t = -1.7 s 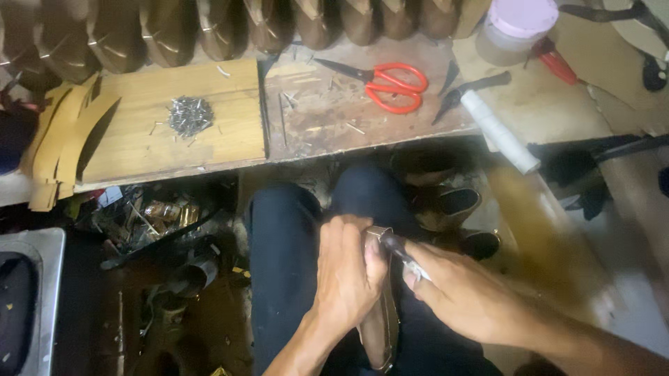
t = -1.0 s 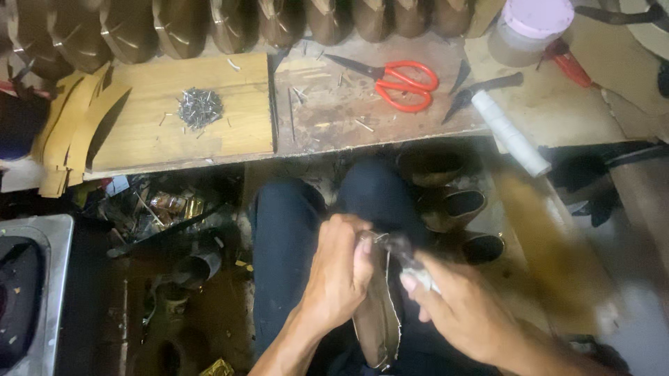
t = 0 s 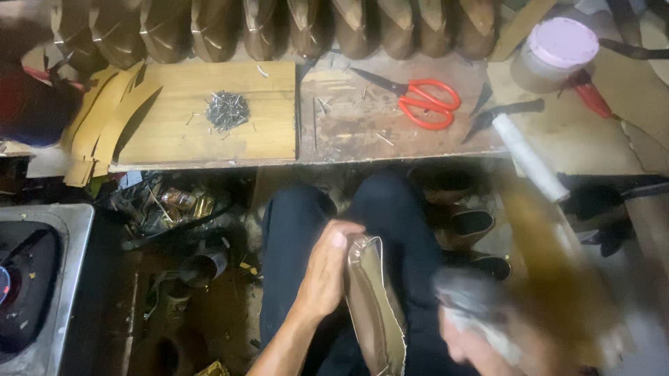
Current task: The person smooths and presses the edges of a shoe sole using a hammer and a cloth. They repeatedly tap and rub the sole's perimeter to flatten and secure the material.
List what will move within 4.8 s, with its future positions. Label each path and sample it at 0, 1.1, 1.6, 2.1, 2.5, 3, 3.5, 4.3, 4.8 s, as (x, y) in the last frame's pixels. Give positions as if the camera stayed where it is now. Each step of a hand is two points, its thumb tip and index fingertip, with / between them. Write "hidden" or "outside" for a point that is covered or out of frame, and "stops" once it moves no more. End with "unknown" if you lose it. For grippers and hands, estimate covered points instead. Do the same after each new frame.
brown shoe on a last: (374, 306) (371, 301) (321, 249) (322, 249) (323, 250) (325, 242) (323, 245) (313, 241) (315, 235)
pincers with white-wrapped handles: (483, 319) (431, 305) (360, 255) (362, 273) (357, 264) (343, 273) (355, 287) (320, 272) (307, 280)
left hand: (337, 234)/(360, 231) (332, 234)/(352, 236) (304, 243)/(299, 215) (309, 259)/(304, 230) (310, 263)/(303, 233) (303, 251)/(297, 224) (315, 282)/(308, 246) (301, 276)/(293, 233) (273, 269)/(274, 245)
right hand: (452, 313)/(454, 303) (403, 306)/(406, 303) (353, 264)/(353, 256) (373, 282)/(369, 285) (377, 277)/(341, 240) (346, 280)/(333, 245) (361, 295)/(343, 301) (353, 278)/(319, 240) (322, 288)/(305, 246)

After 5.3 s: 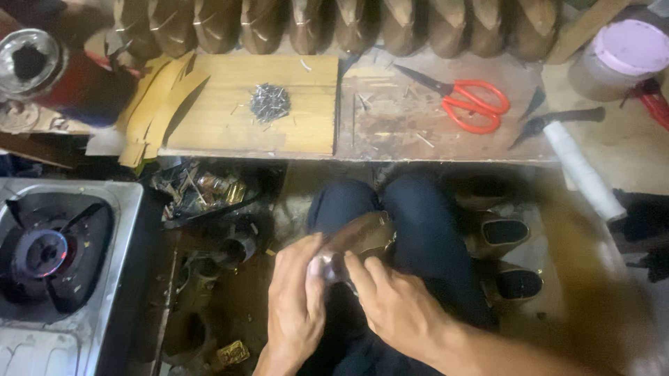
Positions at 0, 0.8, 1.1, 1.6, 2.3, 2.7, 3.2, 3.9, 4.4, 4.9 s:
brown shoe on a last: (358, 240) (351, 254) (350, 252) (373, 226) (384, 219) (381, 219) (382, 220) stops
pincers with white-wrapped handles: (355, 289) (368, 321) (360, 316) (439, 350) (439, 332) stops
hammer with white handle: (576, 162) (576, 162) (576, 162) (576, 162) (572, 154) (583, 152) (425, 267) (398, 262) (378, 268) (387, 283)
left hand: (317, 265)/(318, 240) (332, 296)/(338, 264) (332, 287)/(335, 260) (312, 230)/(318, 212) (350, 255)/(340, 216) (346, 253)/(334, 212) (347, 253)/(334, 213) (350, 257)/(330, 209) stops
right hand: (364, 295)/(353, 254) (360, 328)/(356, 302) (355, 313)/(350, 288) (442, 345)/(428, 307) (517, 166)/(534, 134) (556, 139)/(563, 116) (381, 272)/(377, 224) (379, 271)/(374, 242) (367, 275)/(365, 244) (368, 292)/(368, 252)

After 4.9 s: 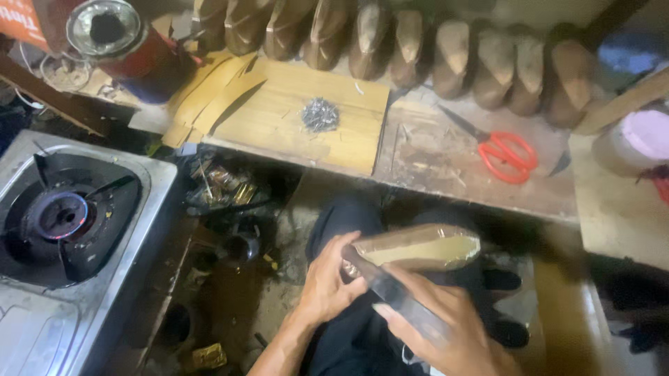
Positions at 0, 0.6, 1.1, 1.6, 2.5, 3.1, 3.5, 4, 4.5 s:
brown shoe on a last: (410, 251) (410, 252) (411, 254) (413, 253) (423, 254) stops
hammer with white handle: (410, 313) (443, 341) (424, 297) (472, 297) (494, 289) (508, 291) (467, 286) (473, 280) (475, 282)
left hand: (368, 284)/(355, 235) (374, 280)/(353, 234) (373, 286)/(352, 240) (372, 284)/(365, 241) (390, 270)/(397, 228) (391, 273)/(399, 229) (388, 281)/(396, 230) (389, 280)/(398, 231) (388, 273)/(398, 230)
right hand: (390, 319)/(395, 281) (405, 328)/(402, 302) (406, 308)/(407, 283) (455, 319)/(464, 293) (474, 303)/(479, 281) (475, 295)/(478, 278) (445, 292)/(445, 278) (452, 282)/(450, 271) (453, 282)/(451, 272)

